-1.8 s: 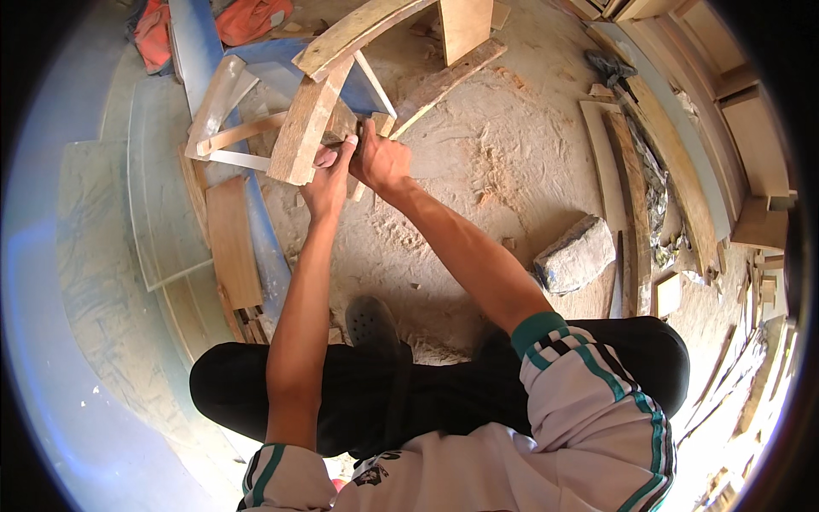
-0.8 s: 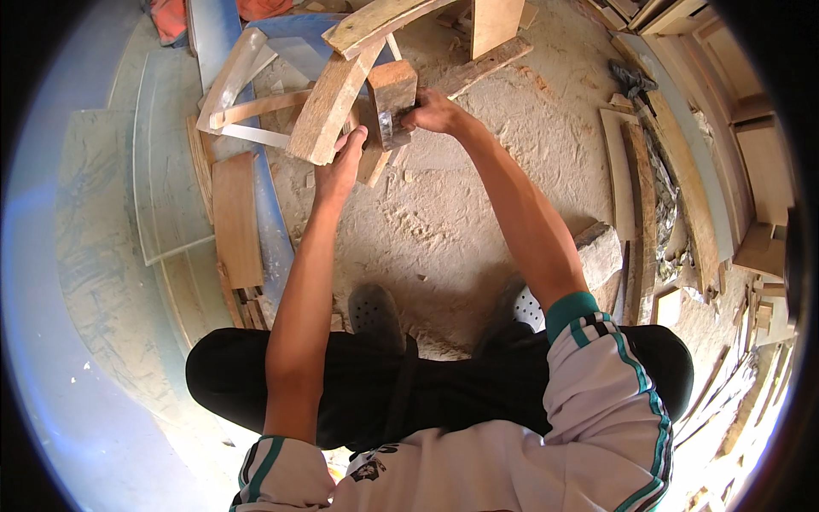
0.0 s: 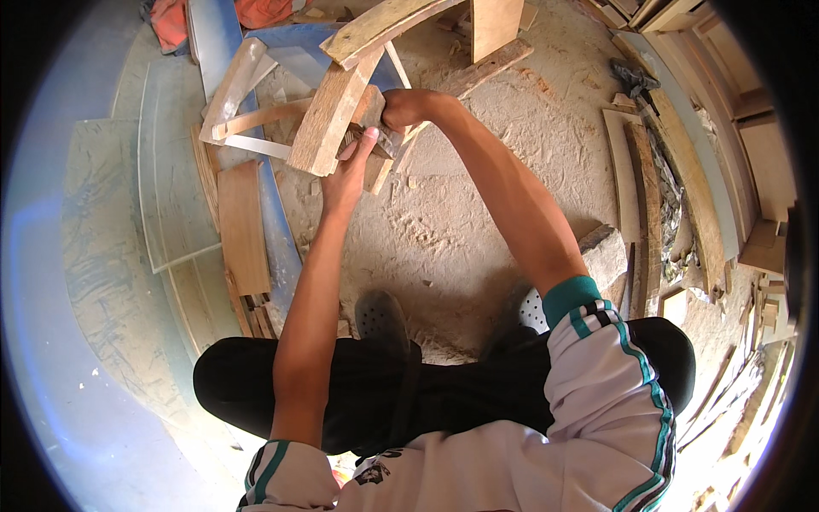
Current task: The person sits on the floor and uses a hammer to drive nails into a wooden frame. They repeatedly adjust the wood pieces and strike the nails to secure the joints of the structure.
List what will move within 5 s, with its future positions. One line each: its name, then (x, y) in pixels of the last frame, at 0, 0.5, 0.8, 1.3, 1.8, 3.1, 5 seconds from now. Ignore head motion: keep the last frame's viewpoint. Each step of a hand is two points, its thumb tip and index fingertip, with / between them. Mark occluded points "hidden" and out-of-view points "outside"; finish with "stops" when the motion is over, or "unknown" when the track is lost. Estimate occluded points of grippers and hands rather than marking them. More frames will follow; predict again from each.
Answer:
left hand: (377, 132)/(357, 123) (369, 124)/(348, 121) (364, 136)/(339, 129) (354, 102)/(295, 81) (355, 122)/(310, 96) (352, 114)/(329, 116) (403, 198)/(373, 174)
right hand: (390, 127)/(385, 125) (387, 159)/(395, 123) (376, 165)/(397, 125) (377, 162)/(396, 128) (375, 164)/(393, 132) (374, 163)/(390, 128) (405, 137)/(405, 128)

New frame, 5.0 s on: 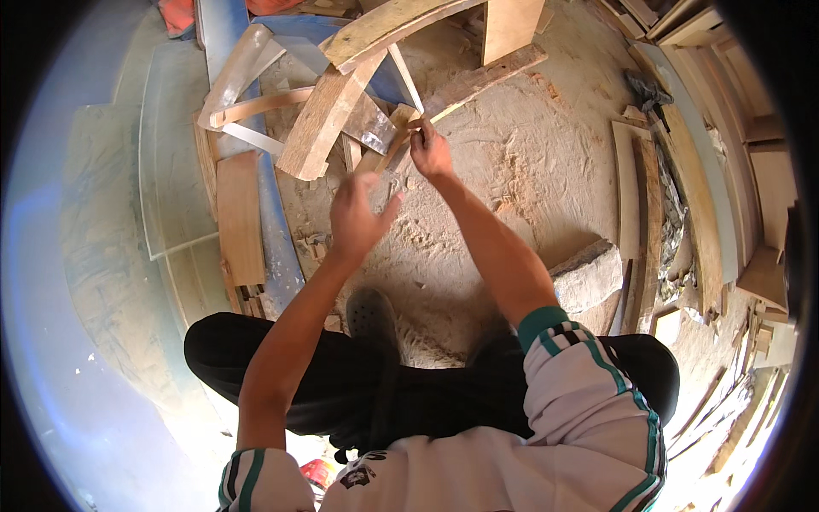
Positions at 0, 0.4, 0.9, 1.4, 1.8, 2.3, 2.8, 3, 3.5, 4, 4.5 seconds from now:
left hand: (401, 201)/(373, 175) (394, 158)/(336, 139) (393, 155)/(351, 135) (396, 155)/(357, 132) (390, 156)/(350, 134) (385, 165)/(343, 156) (387, 159)/(375, 153) (384, 157)/(372, 152) (383, 154)/(374, 151) (385, 158)/(343, 150) (387, 150)/(371, 129)
right hand: (408, 136)/(409, 127) (400, 146)/(399, 120) (401, 143)/(404, 120) (400, 142)/(396, 124) (398, 143)/(391, 120) (431, 154)/(428, 154) (410, 139)/(411, 138) (407, 139)/(407, 136) (402, 138)/(407, 136) stops

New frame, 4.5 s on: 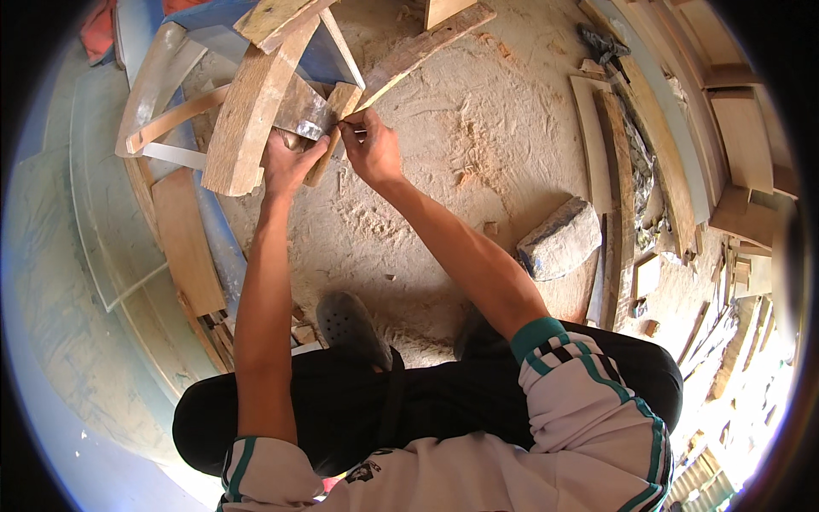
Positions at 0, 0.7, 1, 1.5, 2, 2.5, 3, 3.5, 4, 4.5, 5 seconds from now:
left hand: (329, 137)/(308, 116) (328, 135)/(315, 120) (328, 135)/(315, 119) (331, 135)/(317, 118) (330, 134)/(315, 118) (329, 134)/(319, 118) (333, 137)/(320, 124) (330, 132)/(311, 114) (342, 134)/(268, 125) (340, 131)/(278, 124) (179, 200)/(169, 204)
right hand: (342, 126)/(350, 123) (350, 126)/(357, 124) (346, 122)/(353, 118) (341, 129)/(349, 125) (340, 129)/(349, 127) (339, 128)/(347, 125) (338, 131)/(346, 126) (334, 132)/(342, 124) (346, 133)/(349, 115) (339, 127)/(342, 121) (462, 24)/(465, 28)

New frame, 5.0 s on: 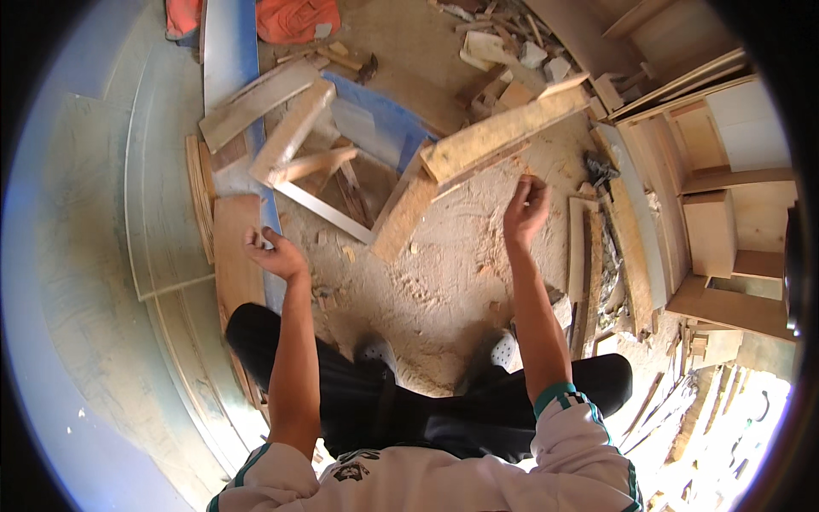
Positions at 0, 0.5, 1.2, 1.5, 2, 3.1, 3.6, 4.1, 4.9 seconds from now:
claw hammer with wooden handle: (353, 64) (353, 64) (356, 74) (379, 38) (589, 160) (473, 256) (466, 276) (465, 266) (444, 237)
left hand: (268, 228)/(253, 227) (342, 84)/(315, 73) (347, 86)/(319, 78) (347, 82)/(316, 71) (296, 90)/(292, 87) (417, 221)/(368, 195) (414, 210)/(366, 189) (416, 208)/(364, 192) (407, 206)/(366, 195)
right hand: (521, 178)/(521, 178) (390, 78)/(386, 68) (374, 93)/(363, 87) (378, 64)/(380, 47) (564, 122)/(575, 142) (463, 242)/(477, 242) (457, 272)/(467, 256) (454, 262)/(463, 260) (427, 236)/(432, 234)

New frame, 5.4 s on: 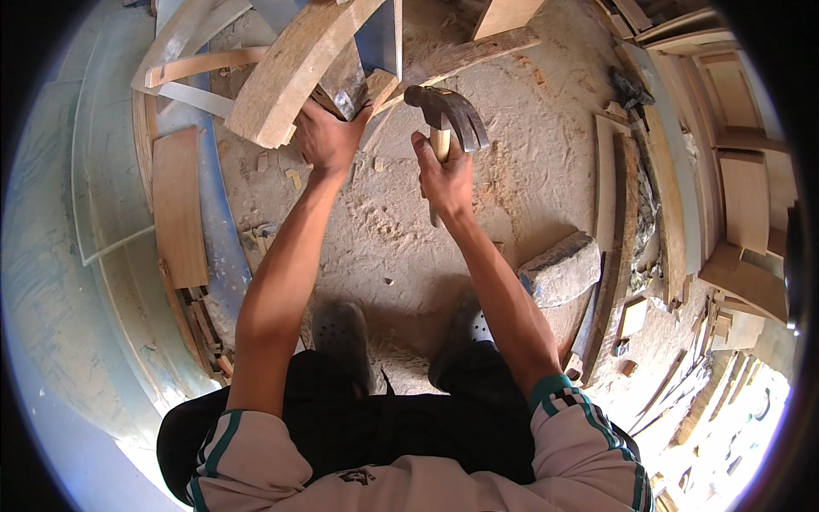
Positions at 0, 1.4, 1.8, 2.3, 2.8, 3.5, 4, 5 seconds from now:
claw hammer with wooden handle: (440, 137) (424, 153) (432, 149) (427, 148) (417, 118) (410, 114) (410, 110) (419, 160)
short thick wooden post with shiny patch: (343, 86) (357, 95) (359, 94) (360, 95) (357, 87) (358, 90) stops
left hand: (374, 108)/(313, 100) (382, 116)/(330, 90) (385, 119)/(326, 92) (393, 120)/(333, 92) (372, 115)/(330, 82) (372, 124)/(359, 95) (365, 128)/(363, 96) (365, 130)/(353, 98)
right hand: (414, 138)/(420, 151) (403, 154)/(410, 148) (403, 152)/(413, 148) (405, 151)/(413, 162) (383, 132)/(395, 116) (384, 118)/(392, 103) (380, 117)/(391, 109) (391, 151)/(394, 168)

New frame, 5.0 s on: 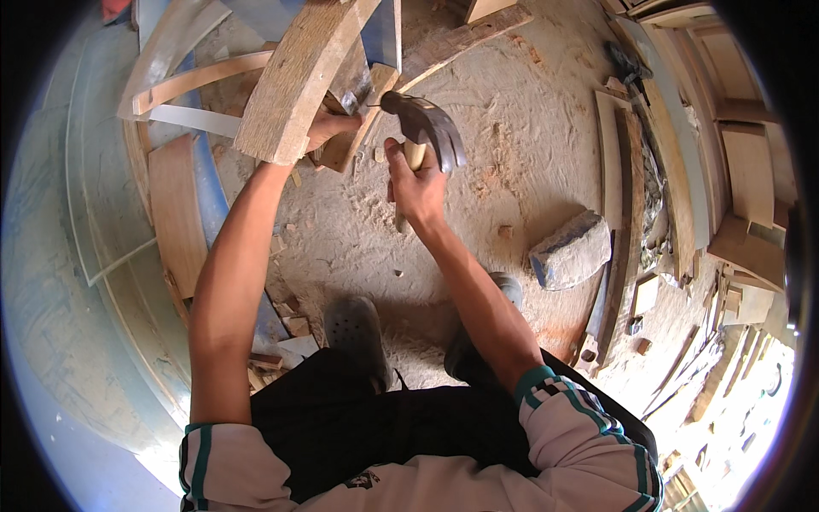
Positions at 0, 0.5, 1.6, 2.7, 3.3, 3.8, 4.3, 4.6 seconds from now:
claw hammer with wooden handle: (416, 147) (417, 151) (469, 147) (474, 155) stops
short thick wooden post with shiny patch: (352, 82) (350, 83) (337, 85) (330, 85) (338, 89) (350, 81) stops
left hand: (357, 122)/(342, 90) (362, 123)/(343, 93) (347, 120)/(322, 127) (344, 119)/(339, 99) (357, 127)/(350, 94) (361, 118)/(345, 87) (365, 120)/(344, 98) (358, 123)/(343, 94)
right hand: (386, 141)/(391, 158) (390, 142)/(391, 158) (405, 105)/(411, 104) (378, 117)/(377, 115) (366, 114)/(370, 112) (367, 111)/(369, 101) (376, 110)/(374, 103) (374, 111)/(372, 105)

